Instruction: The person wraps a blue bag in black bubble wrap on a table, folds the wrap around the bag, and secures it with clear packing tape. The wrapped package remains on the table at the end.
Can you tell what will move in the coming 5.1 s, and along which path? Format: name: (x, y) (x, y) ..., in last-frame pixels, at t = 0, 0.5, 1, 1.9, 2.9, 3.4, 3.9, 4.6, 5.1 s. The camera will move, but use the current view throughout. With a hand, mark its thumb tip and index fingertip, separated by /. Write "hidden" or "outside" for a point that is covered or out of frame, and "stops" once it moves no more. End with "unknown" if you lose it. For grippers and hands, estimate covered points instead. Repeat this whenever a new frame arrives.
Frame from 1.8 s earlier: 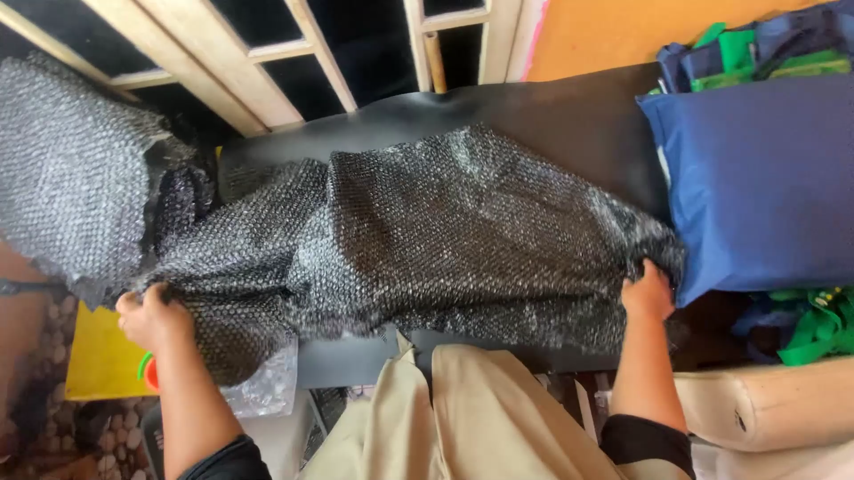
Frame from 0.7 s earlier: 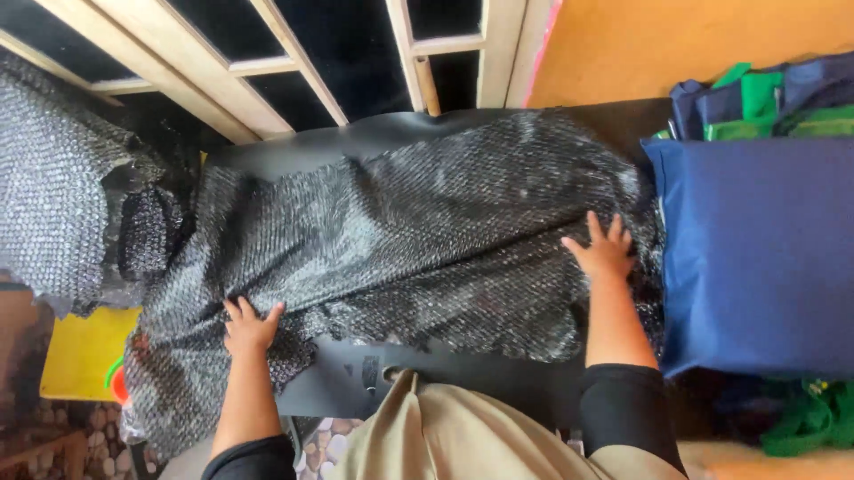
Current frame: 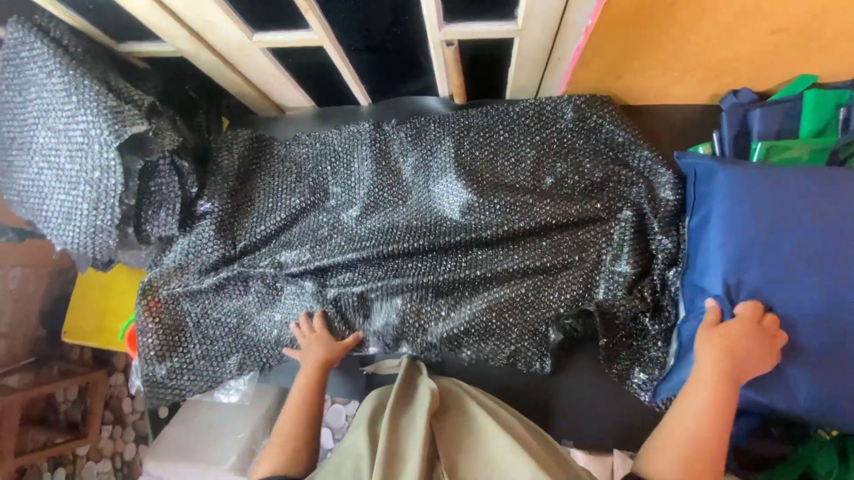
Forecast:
black bubble wrap sheet: (414, 240) (414, 240) (414, 240) (414, 240) (609, 309) (665, 298) (700, 291) (307, 266) (300, 252)
blue bag with handles: (774, 280) (764, 255) (645, 276) (476, 234) (387, 253) (491, 260) (498, 252) (532, 262) (532, 262)
left hand: (362, 334)/(317, 311) (342, 370)/(292, 339) (397, 313)/(384, 293) (292, 335)/(276, 299) (268, 325)/(240, 319) (361, 310)/(335, 296) (316, 292)/(305, 278) (261, 315)/(227, 301) (242, 301)/(238, 296)
right hand: (713, 302)/(743, 314) (712, 278)/(721, 292) (543, 270)/(552, 259) (659, 316)/(656, 311) (799, 336)/(841, 308) unknown

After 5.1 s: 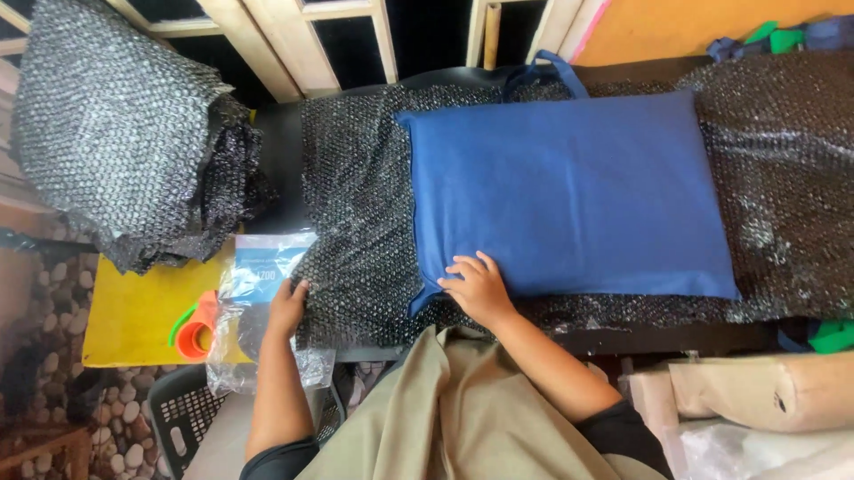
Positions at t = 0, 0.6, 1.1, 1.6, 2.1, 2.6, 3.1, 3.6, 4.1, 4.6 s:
black bubble wrap sheet: (363, 220) (442, 205) (450, 218) (441, 223) (447, 213) (435, 223) (452, 182) (438, 182) stops
left hand: (310, 278)/(297, 278) (483, 273)/(472, 260) (516, 306)/(496, 280) (431, 328)/(407, 320) (392, 311)/(390, 304) (410, 147)/(393, 128) (465, 87)/(447, 93) (398, 98)/(400, 107) (393, 76)/(395, 84) (387, 84)/(385, 92)
right hand: (446, 289)/(444, 286) (503, 240)/(499, 230) (478, 250)/(473, 234) (486, 305)/(473, 237) (497, 311)/(482, 238) (484, 270)/(477, 239) (483, 262)/(475, 231) (487, 258)/(477, 230) stops

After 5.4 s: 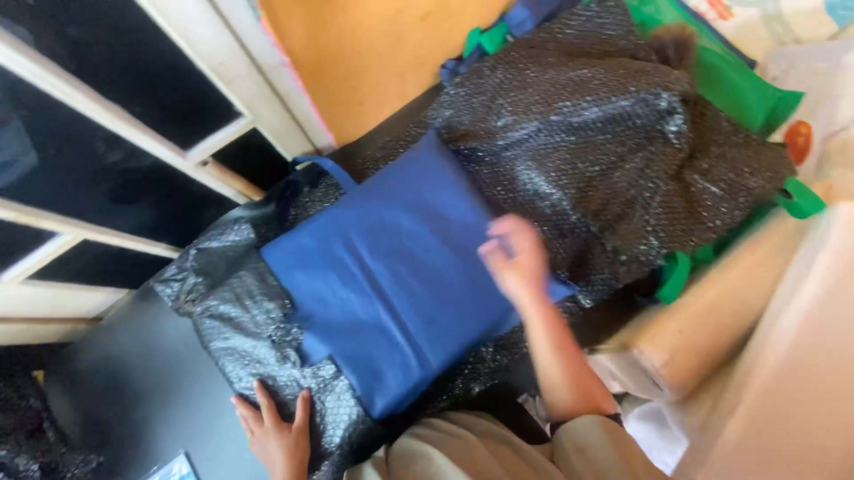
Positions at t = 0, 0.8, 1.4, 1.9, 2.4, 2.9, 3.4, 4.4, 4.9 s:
black bubble wrap sheet: (574, 187) (465, 261) (398, 299) (377, 334) (381, 326) (363, 321) (358, 303) (379, 300) (373, 306)
left hand: (307, 395)/(258, 383) (312, 389)/(289, 380) (369, 368)/(349, 363) (341, 418)/(334, 419) (329, 427)/(330, 395) (329, 425)/(321, 384) (332, 421)/(322, 381) (302, 380)/(288, 340) (285, 350)/(283, 344)
right hand: (489, 250)/(497, 238) (453, 370)/(449, 341) (438, 422)/(433, 418) (449, 435)/(433, 432) (427, 440)/(411, 414) (407, 179)/(415, 148) (371, 146)/(379, 154) (308, 343)/(283, 330) (302, 407)/(286, 355)

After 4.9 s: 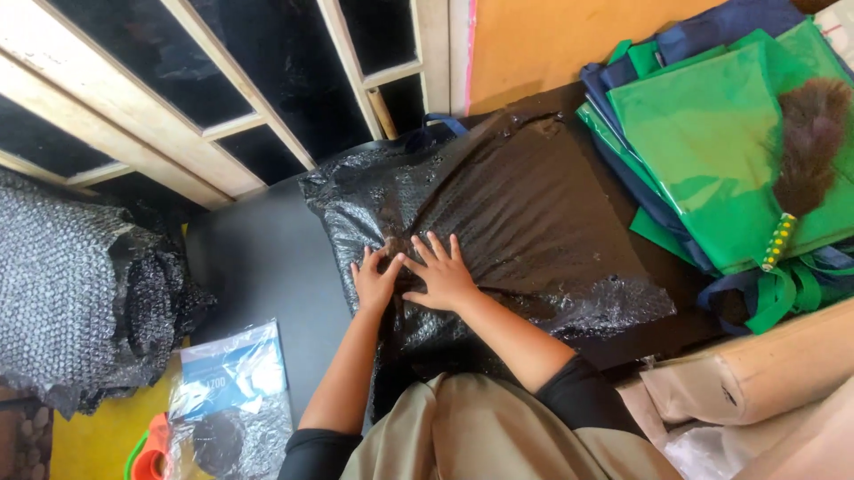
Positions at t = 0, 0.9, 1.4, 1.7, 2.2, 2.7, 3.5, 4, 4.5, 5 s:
black bubble wrap sheet: (480, 240) (482, 248) (484, 254) (478, 255) (475, 255) (474, 239) (460, 230) stops
left hand: (396, 254)/(392, 252) (395, 254)/(399, 238) (413, 259)/(401, 244) (419, 276)/(400, 254) (409, 281)/(395, 258) (411, 276)/(398, 254) (410, 274)/(399, 256) (410, 283)/(399, 252) stops
right hand: (403, 299)/(399, 255) (635, 305)/(646, 274) (631, 309)/(634, 305) (620, 302)/(619, 298) (643, 296)/(636, 292) (584, 111)/(583, 116) (534, 97)/(537, 92) (554, 123)/(547, 130) (538, 143)/(538, 138) (532, 147)/(535, 146)

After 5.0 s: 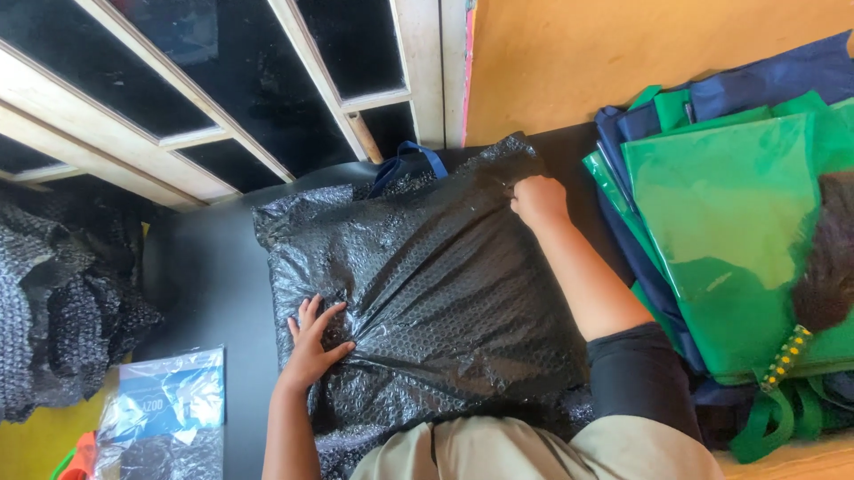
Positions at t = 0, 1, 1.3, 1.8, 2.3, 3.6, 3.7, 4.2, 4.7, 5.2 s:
black bubble wrap sheet: (424, 293) (430, 315) (424, 322) (412, 325) stops
orange tape dispenser with tape roll: (79, 461) (79, 461) (79, 461) (79, 461) (76, 470) outside outside outside outside outside
left hand: (355, 346)/(346, 303) (338, 416)/(320, 368) (319, 409)/(323, 375) (95, 466)/(83, 456) (94, 463)/(90, 459) outside outside outside outside outside
right hand: (516, 204)/(522, 202) (441, 418)/(434, 358) outside/(374, 417) outside/(337, 479) outside outside/(301, 448) outside/(317, 447) outside/(330, 443) (330, 447)/(330, 456) (344, 448)/(349, 453)

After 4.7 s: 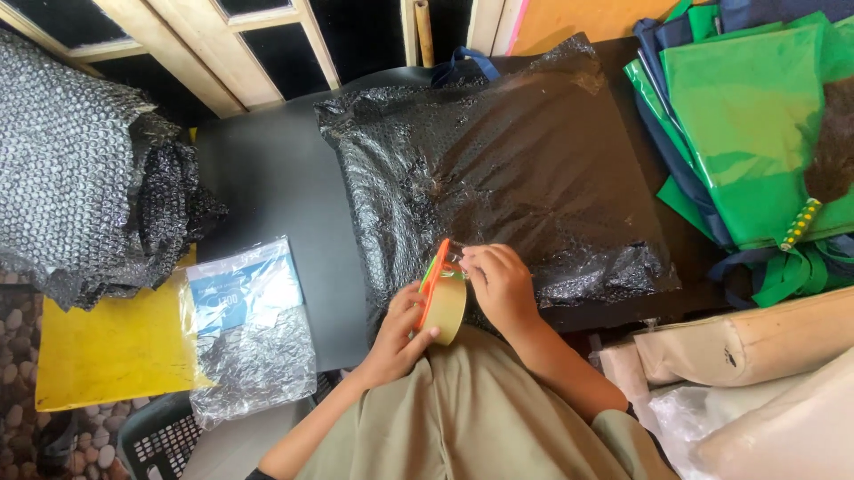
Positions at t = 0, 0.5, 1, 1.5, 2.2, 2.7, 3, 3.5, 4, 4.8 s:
black bubble wrap sheet: (496, 189) (496, 189) (496, 189) (496, 189) (496, 189) (496, 189) (496, 189) (510, 200) stops
orange tape dispenser with tape roll: (442, 296) (443, 308) (451, 305) (451, 307) (437, 324) (298, 270) (272, 297) stops
strip of clear tape: hidden hidden hidden (501, 254) (468, 278) (477, 262) (529, 185) (455, 152) (453, 151) (436, 161)
left hand: (438, 329)/(430, 327) (436, 331)/(425, 337) (459, 348)/(438, 333) (448, 350)/(431, 340) (427, 358)/(408, 351) (312, 289)/(291, 274) (301, 305)/(280, 311) (412, 248)/(404, 215) (406, 236)/(407, 216) (411, 223)/(401, 214)
right hand: (465, 262)/(468, 268) (469, 272)/(475, 274) (482, 269)/(491, 273) (515, 228)/(526, 233) (459, 281)/(475, 287) (491, 281)/(495, 269) (476, 245)/(517, 190) (443, 208)/(451, 161) (433, 201)/(448, 157) (430, 213)/(430, 172)

